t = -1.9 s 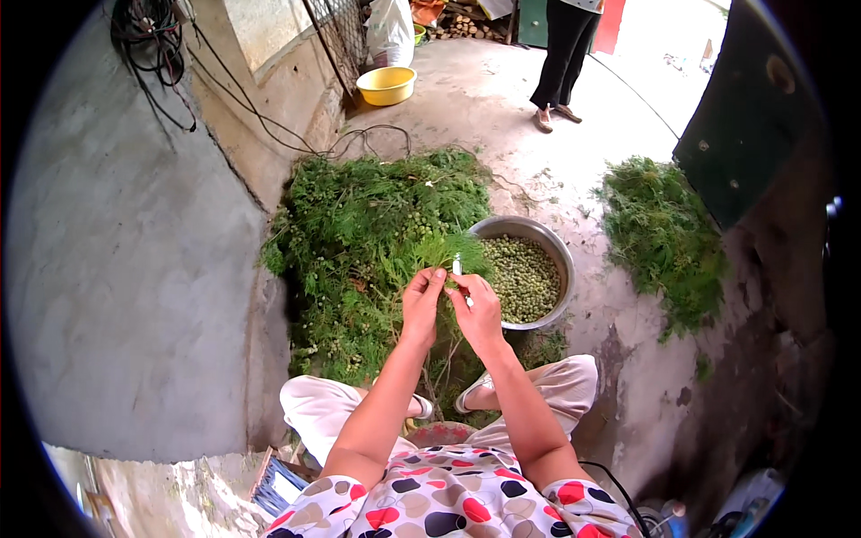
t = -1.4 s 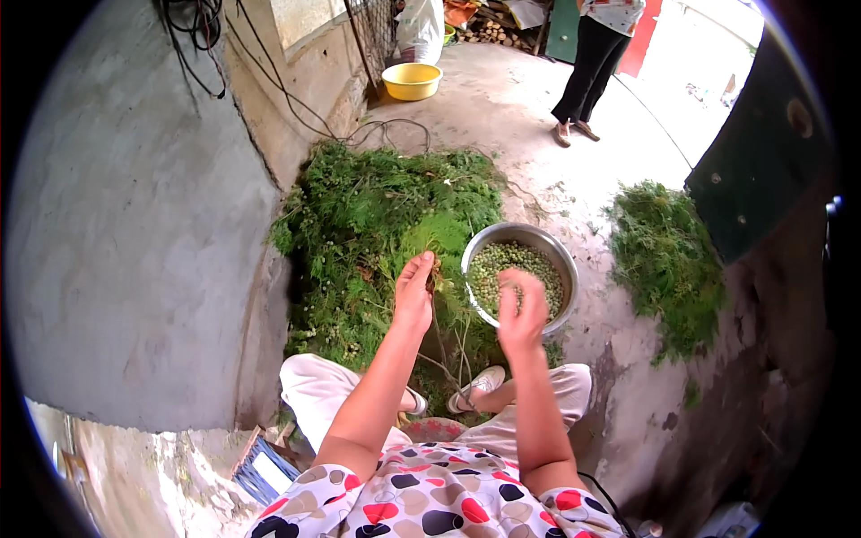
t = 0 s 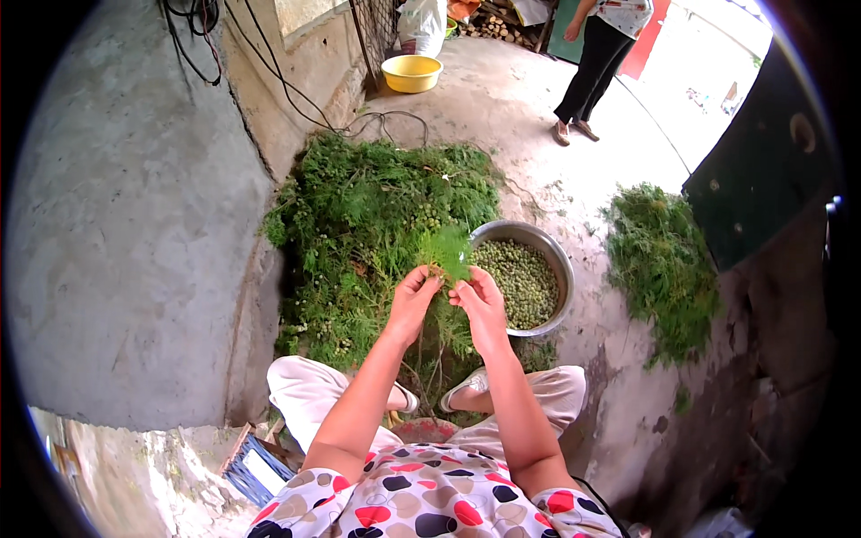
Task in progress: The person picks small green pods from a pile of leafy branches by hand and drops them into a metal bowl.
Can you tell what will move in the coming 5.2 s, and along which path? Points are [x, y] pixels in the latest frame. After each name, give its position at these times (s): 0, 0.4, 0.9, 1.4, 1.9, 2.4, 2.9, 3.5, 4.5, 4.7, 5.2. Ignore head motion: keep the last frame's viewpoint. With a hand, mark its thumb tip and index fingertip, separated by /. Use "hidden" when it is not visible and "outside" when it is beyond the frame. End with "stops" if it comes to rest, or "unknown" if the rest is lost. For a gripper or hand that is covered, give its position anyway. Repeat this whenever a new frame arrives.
leafy green branch with pods: [440, 277] [440, 280] [425, 277] [434, 276] [411, 282] [419, 288] [409, 289] [421, 285] [427, 280] [430, 281] [421, 286]
left hand: [440, 277]/[441, 275] [439, 280]/[436, 274] [427, 271]/[423, 265] [434, 279]/[431, 269] [400, 274]/[398, 270] [409, 276]/[414, 263] [400, 278]/[389, 269] [412, 278]/[414, 278] [437, 277]/[435, 279] [441, 278]/[442, 277] [432, 280]/[430, 274]
right hand: [462, 283]/[461, 270] [464, 285]/[477, 256] [534, 263]/[542, 241] [462, 272]/[463, 260] [546, 261]/[554, 239] [481, 272]/[477, 253] [470, 390]/[469, 383] [507, 272]/[510, 258] [467, 274]/[470, 258] [472, 272]/[479, 258] [517, 264]/[516, 249]

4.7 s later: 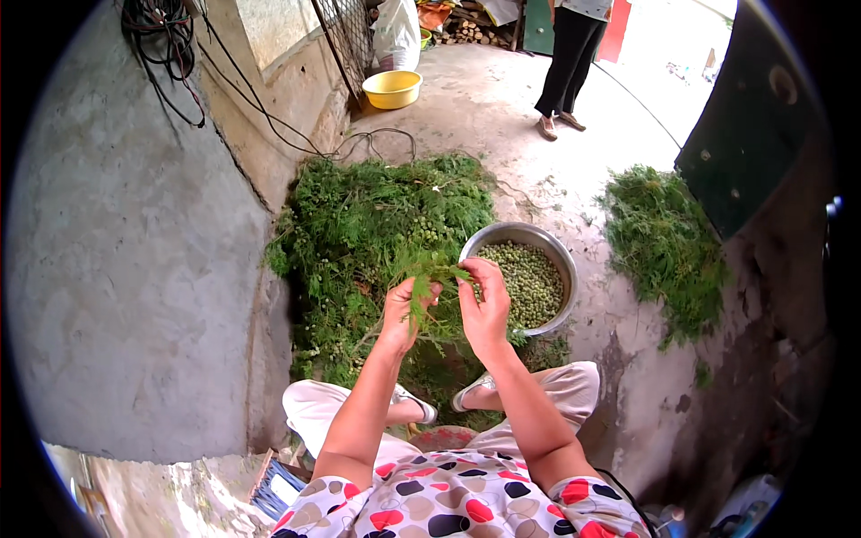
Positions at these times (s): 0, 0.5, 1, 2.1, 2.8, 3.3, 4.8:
leafy green branch with pods: [424, 292] [417, 298] [415, 299] [419, 305] [414, 311] stops
left hand: [435, 288]/[436, 287] [427, 291]/[424, 285] [422, 297]/[424, 291] [427, 301]/[429, 300] [422, 305]/[428, 307] [430, 302]/[435, 296] [430, 306]/[424, 276]
right hand: [463, 279]/[468, 264] [508, 265]/[505, 250] [441, 300]/[440, 289] [442, 305]/[441, 295] [480, 289]/[469, 273] [436, 304]/[441, 295] [446, 293]/[436, 276]

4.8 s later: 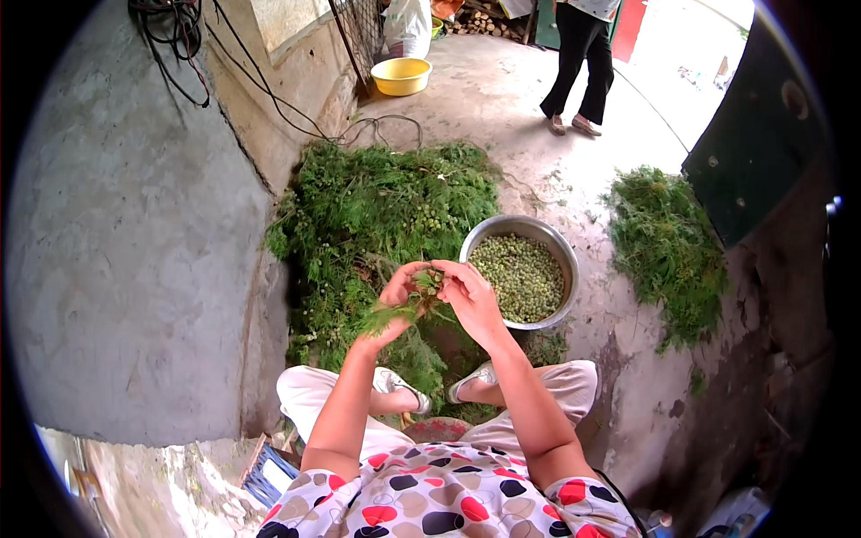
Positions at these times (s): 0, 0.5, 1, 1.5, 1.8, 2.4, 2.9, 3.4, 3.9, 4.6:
leafy green branch with pods: [414, 304] [417, 302] [418, 300] [410, 299] [415, 303] [420, 296] [411, 297] [414, 293] [394, 283] [386, 248]
left hand: [431, 296]/[426, 265] [426, 280]/[425, 273] [429, 280]/[434, 285] [429, 277]/[432, 276] [435, 283]/[433, 280] [437, 278]/[442, 280] [443, 280]/[443, 279] [424, 268]/[428, 265] [370, 238]/[383, 234] [358, 195]/[364, 197]
right hand: [448, 283]/[439, 266] [440, 286]/[443, 269] [449, 279]/[440, 273] [456, 266]/[444, 265] [441, 286]/[453, 275] [456, 267]/[450, 276] [445, 272]/[445, 261] [474, 262]/[464, 262] [565, 241]/[562, 242] [434, 320]/[433, 310]

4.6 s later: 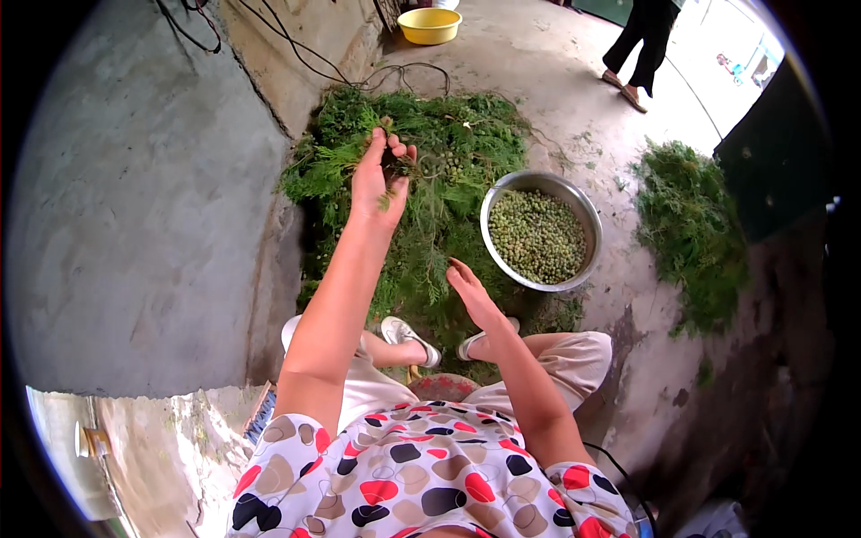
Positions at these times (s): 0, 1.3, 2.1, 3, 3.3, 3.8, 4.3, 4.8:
leafy green branch with pods: [404, 188] [435, 217] [435, 242] [397, 232] [380, 234] [379, 212] [392, 205] [440, 188]
left hand: [377, 131]/[383, 133] [404, 160]/[428, 173] [404, 218]/[413, 245] [403, 207]/[408, 242] [348, 194]/[366, 224] [352, 198]/[359, 225] [382, 195]/[381, 193] [401, 222]/[394, 215]
right hand: [450, 270]/[451, 260] [522, 259]/[501, 254] [510, 255]/[519, 241] [454, 289]/[455, 283] [516, 262]/[523, 239] [434, 308]/[427, 291] [426, 314]/[449, 275] [471, 281]/[478, 252]

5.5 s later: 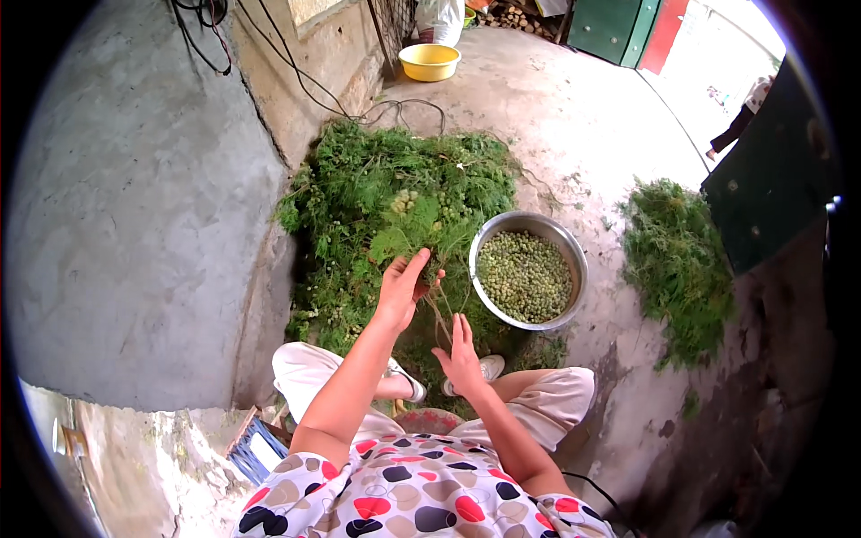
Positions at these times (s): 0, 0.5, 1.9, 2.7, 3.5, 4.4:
leafy green branch with pods: [422, 258] [410, 281] [430, 283] [416, 282] [427, 290] [430, 294]
left hand: [424, 252]/[428, 257] [422, 275]/[427, 280] [437, 288]/[439, 286] [436, 285]/[431, 282] [420, 270]/[430, 275] [439, 285]/[442, 292]
right hand: [441, 347]/[458, 316] [476, 269]/[477, 238] [451, 293]/[462, 288] [546, 261]/[560, 240] [440, 299]/[443, 275] [453, 295]/[450, 289]

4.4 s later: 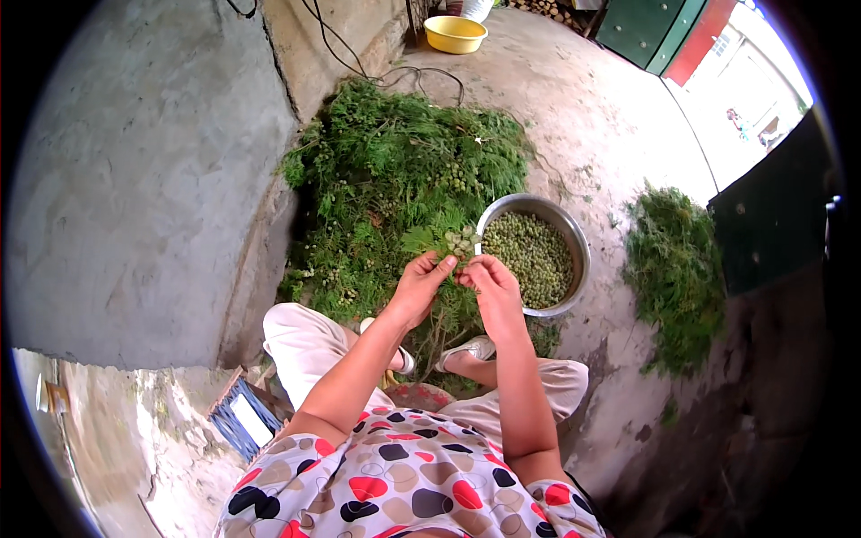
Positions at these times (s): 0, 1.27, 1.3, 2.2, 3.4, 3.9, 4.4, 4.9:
leafy green branch with pods: [444, 266] [437, 273] [434, 271] [433, 278] [440, 282] [433, 284] [426, 277] [440, 274]
left hand: [454, 258]/[456, 266] [442, 264]/[447, 254] [439, 262]/[444, 252] [443, 264]/[444, 256] [449, 257]/[459, 272] [424, 246]/[449, 267] [452, 262]/[445, 285] [452, 261]/[446, 275]
right hand: [468, 270]/[465, 263] [502, 244]/[503, 238] [510, 244]/[510, 240] [453, 264]/[451, 260] [460, 260]/[463, 253] [515, 237]/[511, 229] [464, 278]/[466, 265] [467, 268]/[471, 261]

